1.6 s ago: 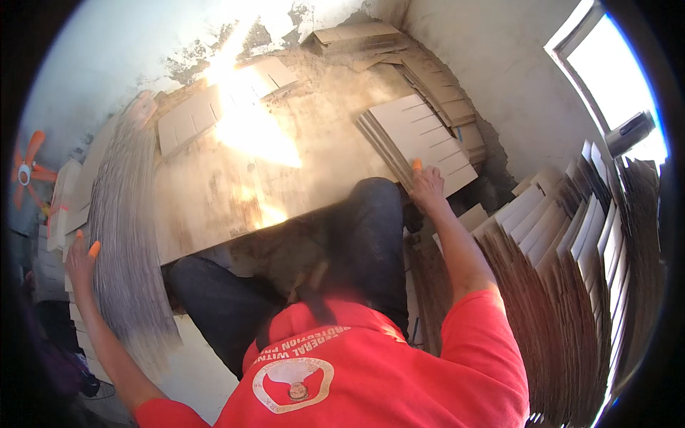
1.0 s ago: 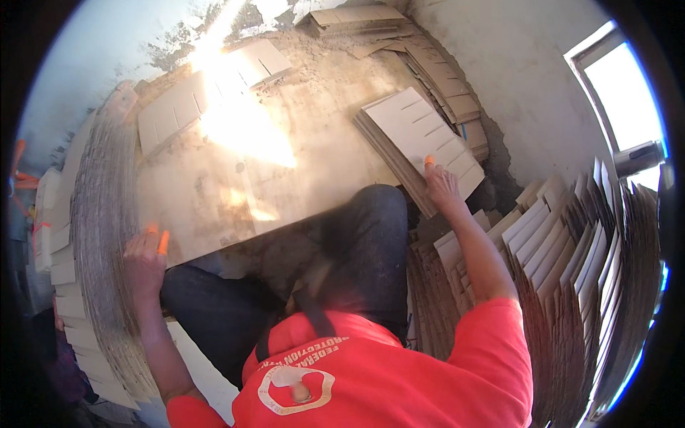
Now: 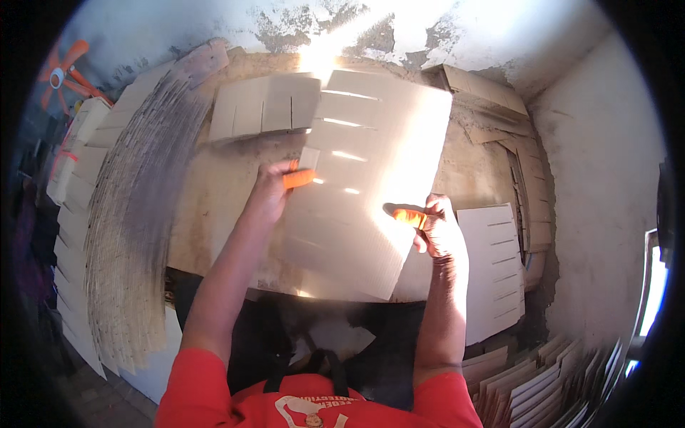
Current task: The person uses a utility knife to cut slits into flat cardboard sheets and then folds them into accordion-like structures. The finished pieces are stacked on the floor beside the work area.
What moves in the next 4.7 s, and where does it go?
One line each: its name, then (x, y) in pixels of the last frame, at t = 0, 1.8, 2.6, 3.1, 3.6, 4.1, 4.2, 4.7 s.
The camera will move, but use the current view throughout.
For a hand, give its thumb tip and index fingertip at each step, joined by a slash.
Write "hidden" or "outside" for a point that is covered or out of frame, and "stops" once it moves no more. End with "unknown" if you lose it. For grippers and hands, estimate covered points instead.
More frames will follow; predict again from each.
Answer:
short slotted cardboard sheet: (369, 182) (473, 150) (464, 152) (463, 154) (464, 154) (470, 153) (469, 151) (469, 147)
long slotted cardboard strip: (280, 104) (303, 115) (336, 200) (361, 197) (359, 193) (361, 197) (364, 199) hidden
long slotted cardboard strip: hidden hidden (336, 104) (325, 104) (327, 105) (320, 111) (319, 117) (359, 188)
left hand: (306, 168)/(312, 169) (367, 132)/(373, 124) (400, 234)/(404, 206) (377, 119)/(375, 114) (379, 107)/(378, 99) (388, 126)/(392, 114) (388, 130)/(393, 119) (422, 213)/(425, 191)
right hand: (413, 211)/(426, 206) (464, 209)/(459, 197) (449, 197)/(445, 195) (458, 212)/(447, 195) (458, 209)/(450, 190) (457, 209)/(448, 191) (456, 208)/(447, 189) (448, 193)/(445, 193)

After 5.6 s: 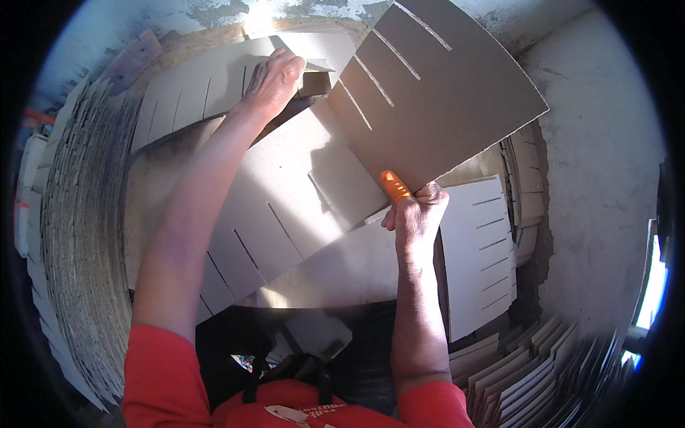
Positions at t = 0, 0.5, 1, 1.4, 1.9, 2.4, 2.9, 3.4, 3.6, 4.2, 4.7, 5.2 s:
short slotted cardboard sheet: (423, 109) (424, 111) (425, 112) (425, 115) (434, 120) (435, 129) (426, 118) (429, 118) (431, 115) (443, 117) (463, 119) (463, 114)
long slotted cardboard strip: (268, 209) (270, 211) (270, 211) (275, 224) (287, 242) hidden hidden hidden hidden hidden hidden hidden
long slotted cardboard strip: (238, 83) (240, 81) (235, 98) (242, 125) (242, 141) (267, 192) (269, 212) (281, 208) (289, 211) (255, 277) hidden hidden
long slotted cardboard strip: hidden hidden hidden (239, 55) (239, 55) (239, 55) (234, 89) (246, 68) (245, 64) (217, 139) (275, 203) (303, 188)
long slotted cardboard strip: hidden hidden hidden hidden hidden hidden hidden hidden hidden hidden (226, 81) (250, 77)
left hand: (290, 70)/(295, 67) (293, 63)/(303, 55) (311, 88)/(313, 74) (319, 124)/(333, 102) (321, 144)/(335, 124) (347, 208)/(361, 190) (289, 100)/(292, 77) (289, 62)/(301, 45) (306, 69)/(325, 47) (349, 158)/(360, 140) (341, 88)/(325, 69) (302, 78)/(302, 76)
right hand: (392, 182)/(386, 180) (392, 179)/(387, 179) (388, 174)/(385, 175) (392, 170)/(392, 175) (418, 166)/(416, 168) (423, 175)/(417, 167) (427, 187)/(417, 173) (408, 172)/(409, 177) (406, 173)/(409, 180) (429, 174)/(437, 176) (462, 171)/(465, 171) (468, 169)/(467, 168)

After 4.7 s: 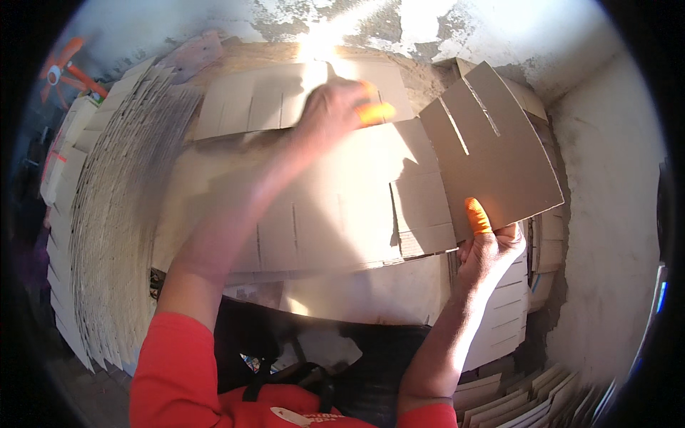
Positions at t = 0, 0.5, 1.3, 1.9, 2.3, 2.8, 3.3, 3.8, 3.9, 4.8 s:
short slotted cardboard sheet: (482, 158) (486, 156) (475, 151) (459, 143) (465, 144) (472, 156) (478, 157) (498, 164) (502, 158) (482, 155)
long slotted cardboard strip: (316, 198) (337, 196) (339, 201) (335, 202) (334, 224) (347, 246) hidden hidden hidden hidden
long slotted cardboard strip: (284, 96) (302, 97) (297, 85) (302, 82) (330, 110) (321, 119) (352, 210) (360, 192) (357, 194) (349, 188)
long slotted cardboard strip: hidden hidden hidden hidden hidden hidden (328, 97) (304, 100) (298, 101) (317, 55)
left hand: (382, 120)/(370, 102) (348, 107)/(349, 105) (357, 82)/(374, 73) (365, 85)/(378, 75) (399, 132)/(407, 129) (398, 159)/(413, 148) (453, 222)/(462, 179) (354, 102)/(347, 82) (353, 118)/(350, 93) (367, 49)/(379, 44)
right hand: (477, 205)/(479, 205) (482, 204)/(481, 203) (465, 200)/(472, 208) (460, 199)/(464, 204) (460, 199)/(465, 198) (494, 208)/(500, 215) (495, 210)/(503, 216) (517, 207)/(513, 209) (517, 206)/(513, 211) (479, 214)/(488, 216)

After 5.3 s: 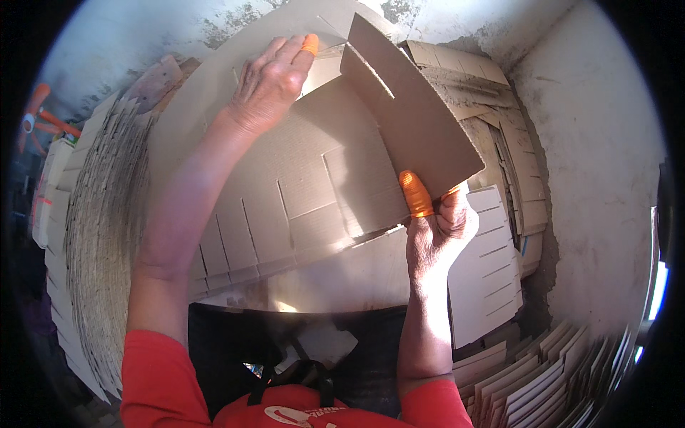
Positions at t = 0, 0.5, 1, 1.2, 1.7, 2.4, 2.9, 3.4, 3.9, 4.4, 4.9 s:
short slotted cardboard sheet: (407, 123) (404, 123) (455, 156) (426, 231) (364, 202) (367, 201) (380, 198) (396, 210) stops
long slotted cardboard strip: hidden hidden (301, 331) (255, 347) (218, 324) (238, 307) (251, 299) (276, 306) (276, 306) (276, 306) (256, 323)
long slotted cardboard strip: hidden hidden (307, 302) (271, 309) (233, 267) (242, 250) (256, 246) (269, 248) stops
long slotted cardboard strip: hidden hidden (302, 286) (268, 294) (229, 249) (233, 233) (244, 222) (255, 218) stops
long slotted cardboard strip: hidden hidden (309, 265) (265, 279) (225, 232) (221, 218) (229, 199) (240, 195) stops
long slotted cardboard strip: (284, 193) (285, 221) (369, 244) (265, 261) (222, 218) (208, 203) (213, 177) (228, 173) stops
long slotted cardboard strip: (252, 80) (272, 113) (260, 230) (249, 231) (216, 207) (201, 190) (202, 160) (217, 153) stops
short slotted cardboard sheet: (483, 265) (483, 265) (483, 265) (483, 265) (483, 265) (483, 265) (483, 265) (483, 265) (472, 322) (560, 278) (430, 220)
left hand: (296, 61)/(305, 53) (314, 115)/(347, 93) (296, 325)/(280, 247) (247, 304)/(233, 257) (191, 300)/(169, 246) (128, 278)/(137, 256) (108, 222)/(129, 200) (99, 267)/(100, 246) (118, 291)/(110, 271) (253, 326)/(237, 296) (308, 305)/(306, 304)
right hand: (405, 184)/(421, 179) (403, 181)/(441, 148) (453, 224)/(505, 146) (465, 180)/(472, 152) (354, 149)/(399, 92) (420, 289)/(410, 256) (444, 273)/(436, 254) (448, 328)/(471, 288) (454, 318)/(461, 284) (567, 298)/(576, 274) (547, 282)/(575, 213)

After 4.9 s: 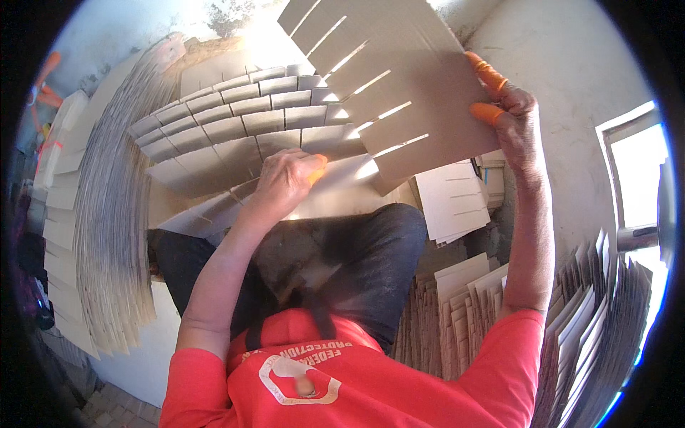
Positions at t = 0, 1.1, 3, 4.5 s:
long slotted cardboard strip: (273, 195) (256, 183) stops
long slotted cardboard strip: (246, 128) (237, 132) (245, 152) (245, 152)
long slotted cardboard strip: (227, 96) (227, 96) (196, 114) (214, 119)
short slotted cardboard sheet: (396, 80) (389, 90) (347, 82) (328, 82)
left hand: (319, 168)/(316, 168) (290, 135)/(293, 130) (262, 76)/(266, 74) (272, 74)/(275, 76)
right hand: (478, 106)/(471, 57) (464, 112)/(460, 67) (441, 147)/(438, 100) (429, 136)/(414, 88)

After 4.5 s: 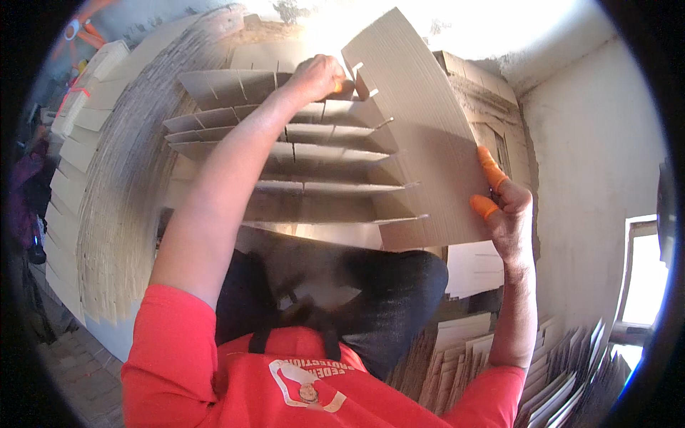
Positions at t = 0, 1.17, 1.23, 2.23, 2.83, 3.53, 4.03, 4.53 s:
long slotted cardboard strip: (294, 209) (294, 209) (294, 209) (318, 246) (313, 258) (318, 250) stops
long slotted cardboard strip: (294, 184) (294, 184) (294, 184) (294, 184) (294, 184) (296, 209) (290, 206) (298, 201)
long slotted cardboard strip: (262, 113) (262, 107) (263, 108) (276, 117) stops
short slotted cardboard sheet: (417, 139) (404, 151) (408, 148) (413, 155) (409, 155) (410, 158) (405, 151) (406, 153)
left hand: (335, 83)/(337, 86) (336, 99)/(331, 98) (335, 99)/(331, 98) (337, 221)/(343, 216) (377, 223)/(385, 210) (373, 216)/(387, 212) (386, 190)/(397, 184) (384, 158)/(386, 145)
right hand: (482, 207)/(484, 153) (443, 208)/(441, 134) (452, 206)/(446, 132) (453, 206)/(451, 141) (446, 218)/(436, 182) (457, 211)/(450, 173) (454, 223)/(449, 158) (444, 224)/(443, 182)

